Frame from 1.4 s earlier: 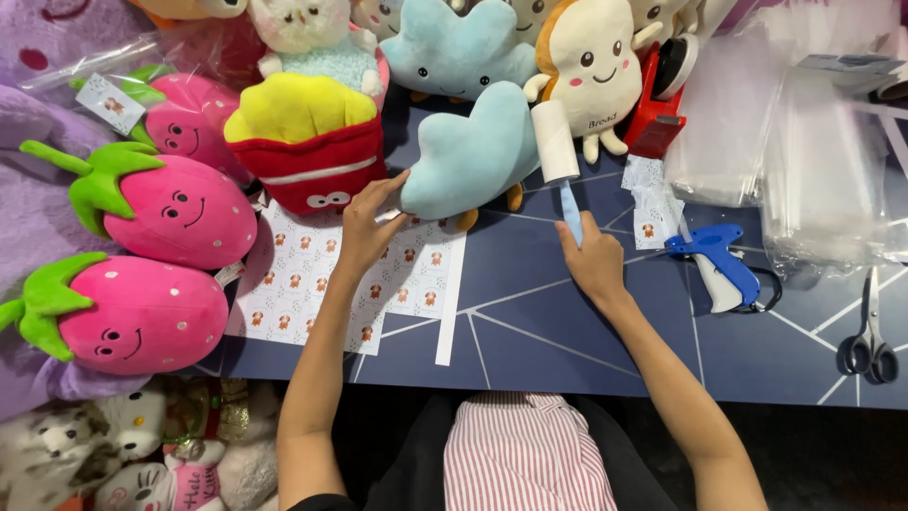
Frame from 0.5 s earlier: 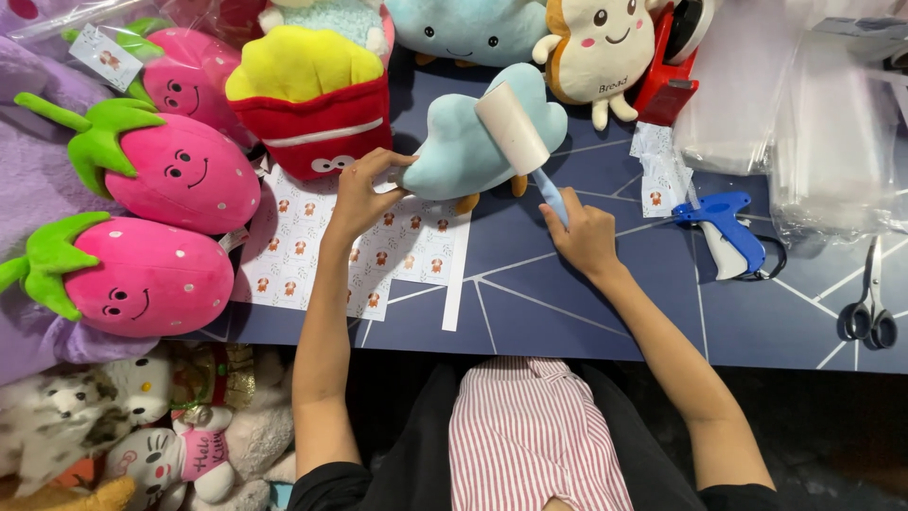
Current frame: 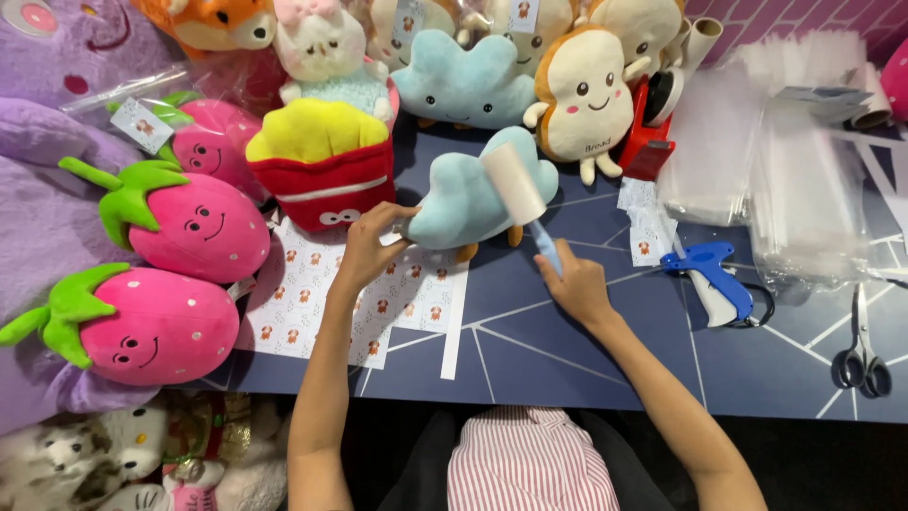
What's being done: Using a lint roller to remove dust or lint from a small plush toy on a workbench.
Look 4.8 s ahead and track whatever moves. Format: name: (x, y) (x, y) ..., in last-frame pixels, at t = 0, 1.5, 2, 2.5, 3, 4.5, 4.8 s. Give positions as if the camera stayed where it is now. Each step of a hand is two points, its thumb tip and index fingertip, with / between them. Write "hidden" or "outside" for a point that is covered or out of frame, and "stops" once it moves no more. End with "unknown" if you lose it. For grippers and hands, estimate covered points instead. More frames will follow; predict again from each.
lint roller with blue handle: (522, 200) (510, 206) (521, 201) (546, 183) (544, 181) (537, 188) (523, 197)
left hand: (413, 242)/(419, 214) (415, 236)/(416, 209) (416, 235)/(418, 208) (417, 236)/(418, 206) (418, 235)/(416, 204) (428, 234)/(420, 196) (430, 236)/(420, 196)
right hand: (536, 258)/(555, 259) (530, 260)/(549, 260) (534, 261)/(552, 256) (547, 248)/(563, 252) (550, 245)/(567, 249) (547, 248)/(563, 252) (536, 257)/(556, 255)

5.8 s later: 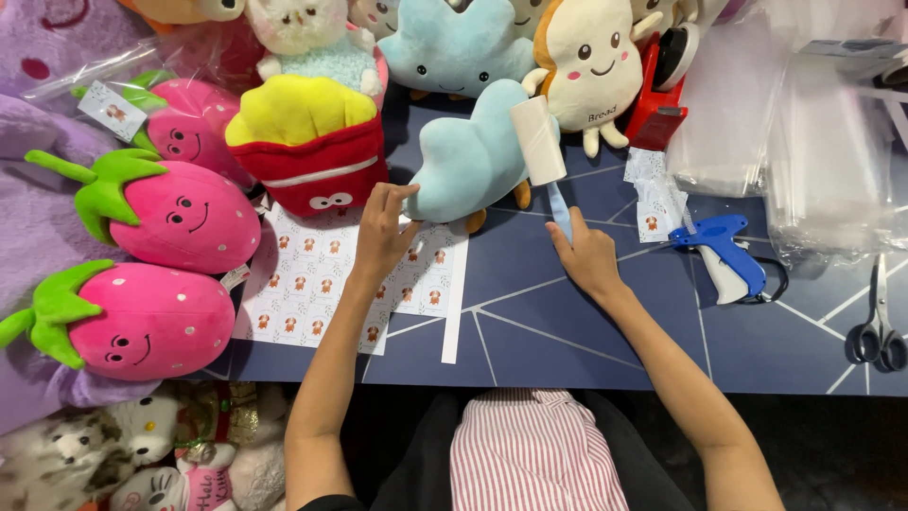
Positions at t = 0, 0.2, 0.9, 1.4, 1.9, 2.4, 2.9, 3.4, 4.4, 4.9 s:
lint roller with blue handle: (543, 158) (507, 186) (510, 183) (519, 176) (525, 170) (543, 157) (547, 155) (538, 161) (473, 211) (485, 199)
left hand: (416, 218)/(414, 190) (415, 216)/(415, 191) (418, 216)/(418, 191) (420, 216)/(423, 195) (421, 217)/(424, 193) (423, 214)/(424, 185) (419, 212)/(419, 181) (414, 210)/(412, 177) (421, 208)/(401, 176) (425, 214)/(413, 185)
right hand: (550, 226)/(566, 228) (528, 246)/(548, 238) (531, 241)/(552, 238) (538, 237)/(556, 238) (539, 234)/(558, 235) (552, 223)/(569, 231) (554, 224)/(571, 231) (545, 228)/(563, 232) (508, 263)/(529, 259) (513, 255)/(536, 257)

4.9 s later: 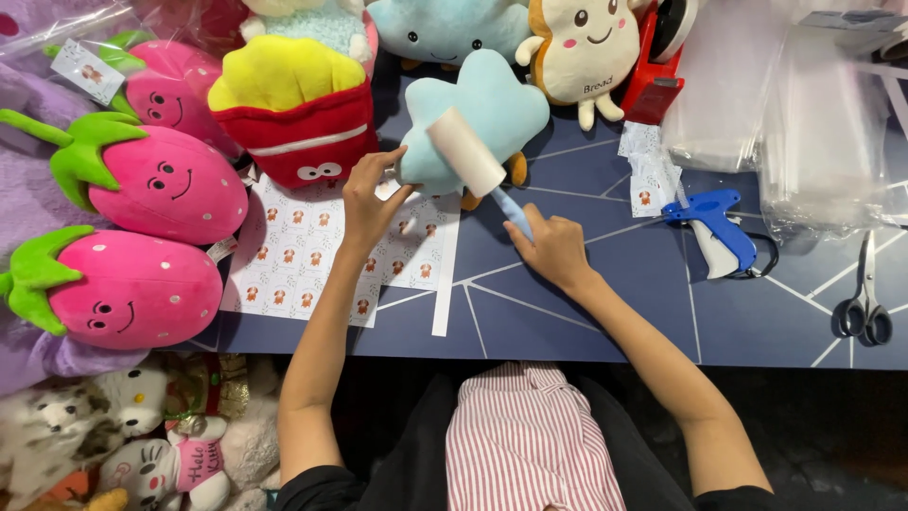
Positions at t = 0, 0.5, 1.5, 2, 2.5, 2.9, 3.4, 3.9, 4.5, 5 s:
light blue cloud plush toy: (471, 125) (464, 127) (422, 100) (474, 94) (499, 107) (483, 104) (487, 124) stops
lint roller with blue handle: (478, 168) (582, 103) (592, 97) (662, 79) (625, 87) (579, 106) (560, 115) (497, 151) (532, 129) (516, 140)
left hand: (417, 183)/(404, 151) (411, 175)/(387, 144) (429, 69)/(405, 40) (585, 118)/(580, 89) (427, 109)/(432, 78) (424, 142)/(396, 82) (435, 175)/(417, 142) (437, 191)/(410, 167) stops
right hand: (507, 226)/(530, 227) (576, 178)/(586, 196) (588, 172)/(591, 192) (632, 159)/(627, 168) (608, 166)/(606, 180) (580, 177)/(591, 200) (565, 183)/(576, 203) (520, 209)/(545, 207) (541, 194)/(563, 199) (532, 201)/(555, 203)

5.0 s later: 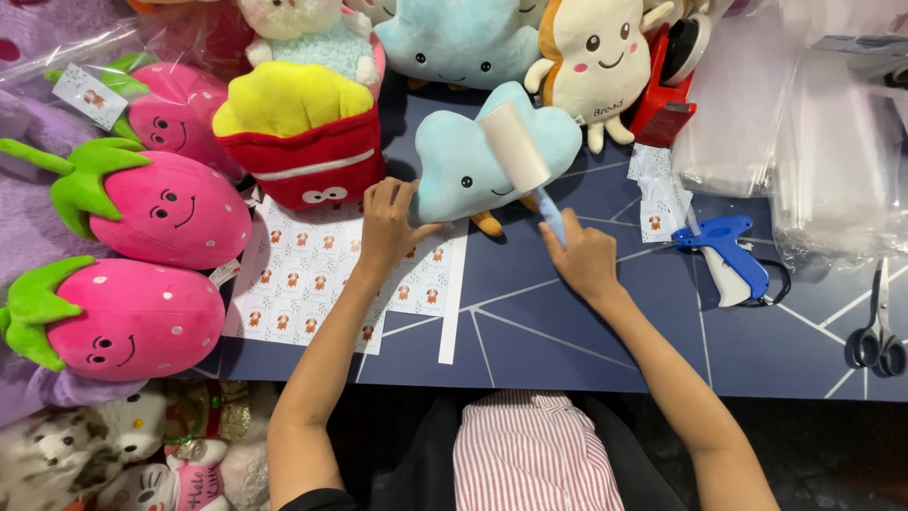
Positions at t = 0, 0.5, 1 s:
lint roller with blue handle: (525, 165) (484, 195) (495, 185)
right hand: (541, 227)/(564, 229) (518, 246)/(539, 244) (522, 243)/(544, 241)

